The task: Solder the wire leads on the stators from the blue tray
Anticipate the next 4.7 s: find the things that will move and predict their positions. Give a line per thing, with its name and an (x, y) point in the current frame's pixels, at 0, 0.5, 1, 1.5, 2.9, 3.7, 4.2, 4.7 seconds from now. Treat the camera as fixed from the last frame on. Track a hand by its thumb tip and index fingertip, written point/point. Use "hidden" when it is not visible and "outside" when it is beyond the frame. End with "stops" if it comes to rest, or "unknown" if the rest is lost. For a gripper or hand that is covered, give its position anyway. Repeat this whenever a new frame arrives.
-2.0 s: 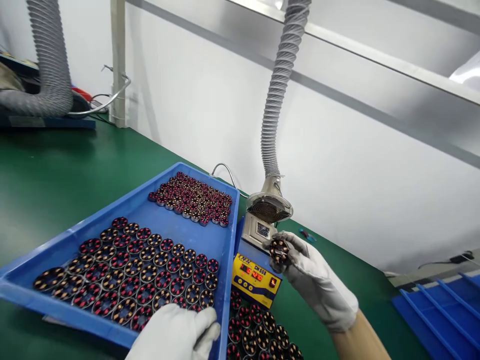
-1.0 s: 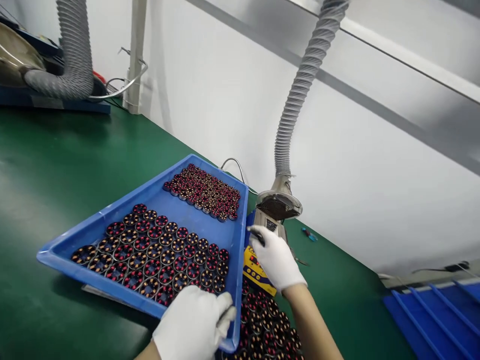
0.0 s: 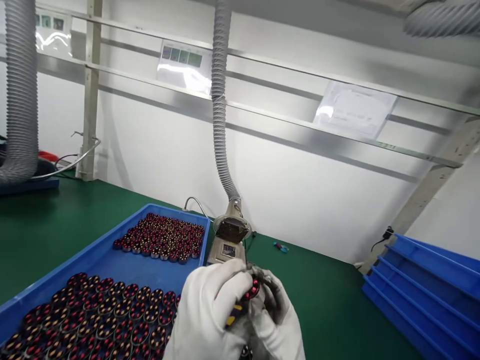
stator with red windings: (250, 289) (232, 285) (233, 287) (239, 304) (226, 287) (233, 286) (230, 293) (230, 295)
left hand: (244, 299)/(249, 274) (219, 287)/(236, 274) (227, 290)/(240, 276) (228, 292)/(246, 289) (224, 290)/(234, 278) (217, 286)/(225, 265) (236, 313)/(241, 279) (213, 295)/(226, 287)
right hand: (251, 292)/(254, 271) (239, 281)/(230, 265) (245, 286)/(241, 267) (269, 290)/(259, 287) (230, 289)/(226, 273) (245, 285)/(230, 275) (243, 285)/(230, 278) (241, 292)/(229, 280)

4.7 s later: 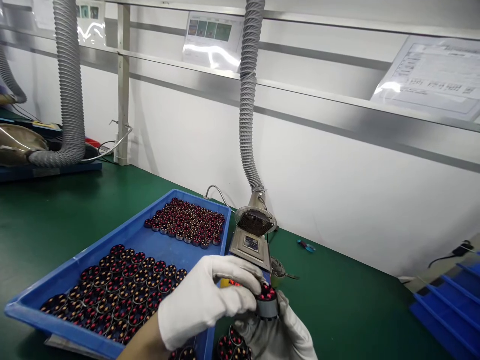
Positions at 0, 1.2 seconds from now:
left hand: (247, 297)/(262, 290) (254, 273)/(253, 255)
right hand: (278, 298)/(261, 281) (255, 296)/(280, 301)

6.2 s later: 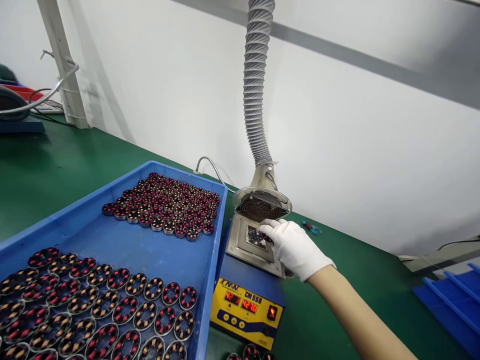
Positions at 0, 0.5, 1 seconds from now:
stator with red windings: (268, 235) (312, 247) (250, 324)
right hand: (276, 238)/(259, 231) (302, 251)/(298, 235) (258, 345)/(249, 272)

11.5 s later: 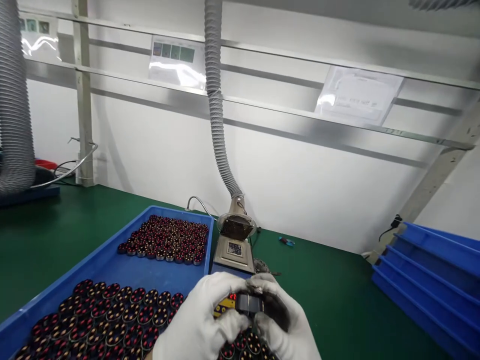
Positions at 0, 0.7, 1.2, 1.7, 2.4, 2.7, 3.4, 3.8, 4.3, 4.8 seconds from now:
stator with gold and dark windings: (250, 302) (244, 315) (247, 303) (244, 298) (242, 303) (244, 298) (247, 299) (249, 302) (251, 302) (252, 305)
left hand: (246, 309)/(254, 293) (244, 315)/(254, 303) (232, 293)/(251, 287) (233, 285)/(245, 287) (232, 282)/(237, 284) (228, 285)/(235, 276) (214, 274)/(222, 270) (241, 309)/(248, 287) (220, 298)/(234, 294) (218, 295)/(231, 296)
right hand: (262, 316)/(249, 290) (266, 299)/(261, 298) (258, 291)/(247, 268) (246, 290)/(240, 271) (245, 292)/(236, 276) (245, 292)/(236, 274) (251, 288)/(239, 281) (252, 285)/(237, 284) (250, 291)/(244, 283) (251, 294)/(237, 281)

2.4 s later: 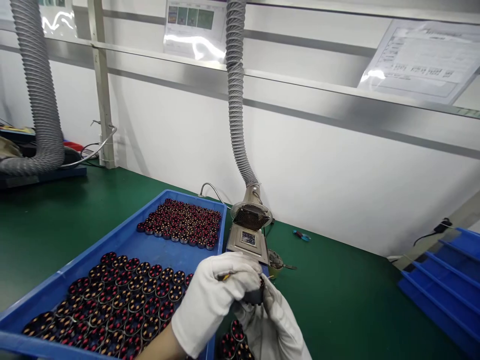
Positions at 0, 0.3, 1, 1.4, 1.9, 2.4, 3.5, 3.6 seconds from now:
stator with gold and dark windings: (254, 291) (256, 286) (260, 288) (261, 292) (264, 292) (265, 295) (260, 294) (260, 294)
left hand: (253, 277)/(259, 279) (248, 279)/(256, 270) (233, 266)/(242, 262) (263, 307)/(271, 284) (239, 292)/(255, 290) (237, 288)/(253, 292) (239, 274)/(240, 257) (241, 276)/(243, 249)
right hand: (267, 289)/(255, 269) (267, 288)/(255, 267) (276, 287)/(261, 276) (276, 283)/(257, 279) (275, 290)/(266, 280) (274, 292)/(257, 275) (248, 301)/(265, 295) (247, 300)/(263, 296)

